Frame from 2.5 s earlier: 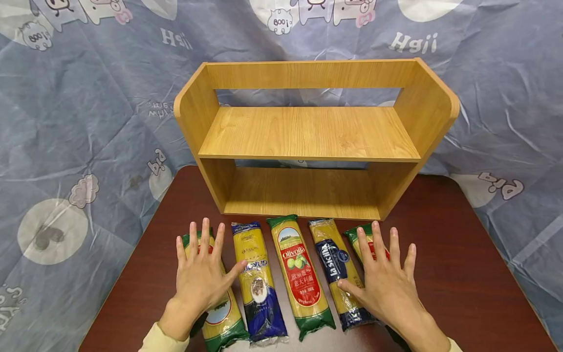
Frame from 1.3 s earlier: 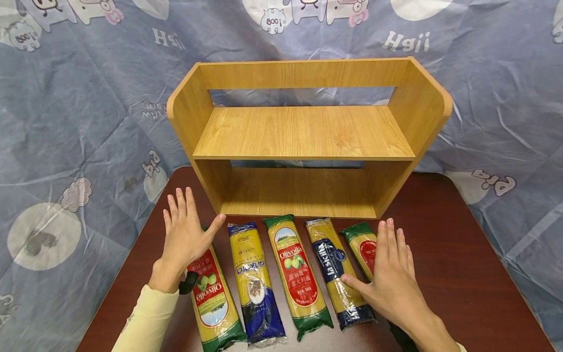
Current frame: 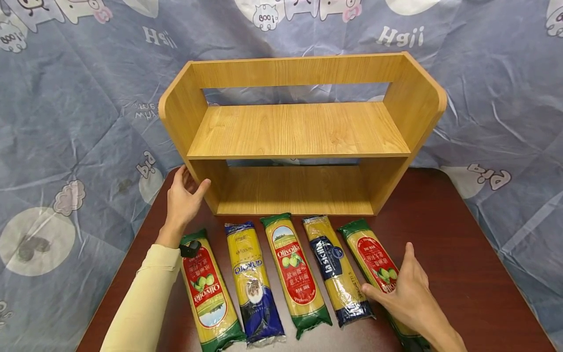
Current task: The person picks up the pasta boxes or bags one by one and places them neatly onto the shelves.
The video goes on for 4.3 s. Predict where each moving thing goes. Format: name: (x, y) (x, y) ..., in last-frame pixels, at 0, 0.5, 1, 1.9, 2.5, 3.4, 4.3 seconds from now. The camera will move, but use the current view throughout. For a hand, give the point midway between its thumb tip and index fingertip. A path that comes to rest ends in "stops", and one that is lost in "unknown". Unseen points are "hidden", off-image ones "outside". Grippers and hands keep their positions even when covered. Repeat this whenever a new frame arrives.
green Olivoila spaghetti bag: (380, 275) (380, 275) (380, 275) (384, 274) (386, 274) (389, 272) (392, 243)
right hand: (394, 265) (400, 274) (398, 280) (396, 296) (399, 294) (402, 290) (403, 259)

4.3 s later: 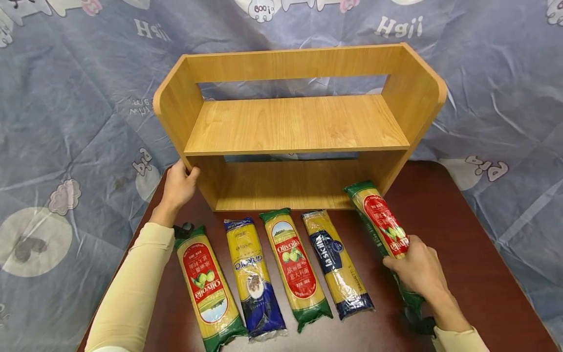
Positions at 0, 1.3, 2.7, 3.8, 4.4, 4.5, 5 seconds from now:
green Olivoila spaghetti bag: (391, 237) (371, 202) (355, 193) (348, 197) stops
right hand: (402, 252) (381, 216) (363, 207) (364, 200) (372, 200) (372, 199) (377, 202)

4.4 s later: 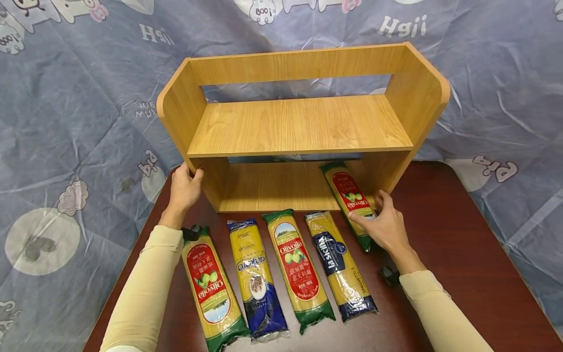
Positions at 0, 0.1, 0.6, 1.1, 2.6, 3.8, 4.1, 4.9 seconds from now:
right hand: (375, 201) (376, 200) (381, 203) (379, 215) (358, 261) (352, 268) (349, 274) (350, 275)

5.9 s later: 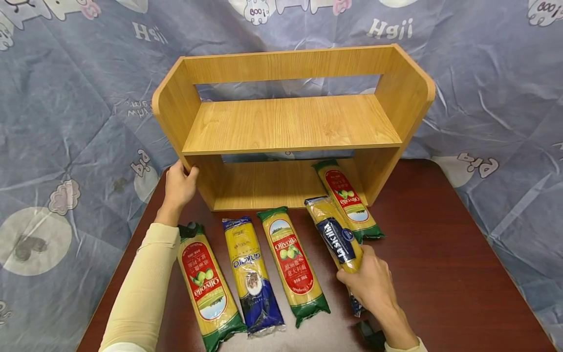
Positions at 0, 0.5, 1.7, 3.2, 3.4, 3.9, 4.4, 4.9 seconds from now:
navy and yellow La Sicilia spaghetti bag: (345, 251) (357, 246) (382, 190) (363, 123) (363, 124) (358, 119) (355, 121) (354, 121)
right hand: (358, 260) (370, 253) (395, 200) (375, 138) (374, 137) (369, 133) (366, 134) (368, 118)

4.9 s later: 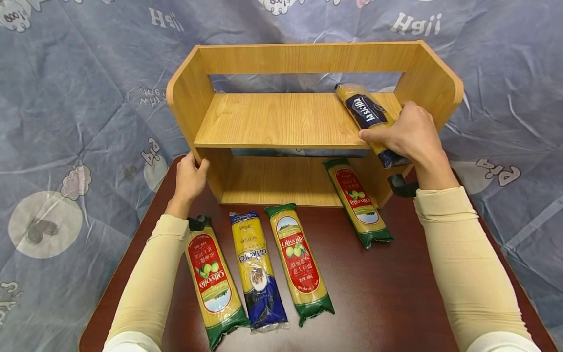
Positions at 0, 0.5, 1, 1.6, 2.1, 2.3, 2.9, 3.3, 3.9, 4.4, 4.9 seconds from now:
right hand: (389, 118) (409, 102) (405, 127) (380, 178) (363, 196) (356, 203) (320, 237) (311, 246) (304, 259) (307, 267) (311, 269)

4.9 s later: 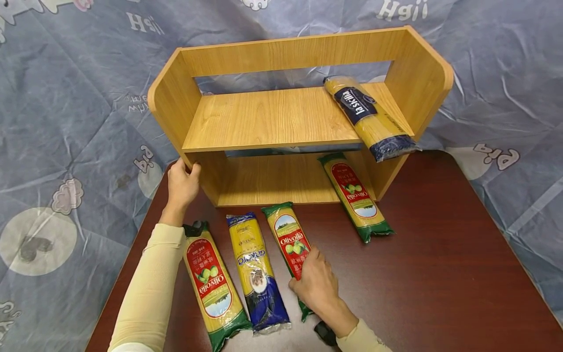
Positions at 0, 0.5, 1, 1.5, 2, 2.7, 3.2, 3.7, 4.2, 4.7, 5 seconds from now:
green Olivoila spaghetti bag: (299, 257) (300, 257) (300, 255) (300, 256) (300, 254) (309, 236) (312, 224) (315, 210) (314, 201) (314, 193) (312, 188)
right hand: (310, 267) (311, 269) (311, 268) (311, 268) (312, 265) (320, 244) (322, 233) (323, 221) (324, 213) (323, 205) (321, 199)

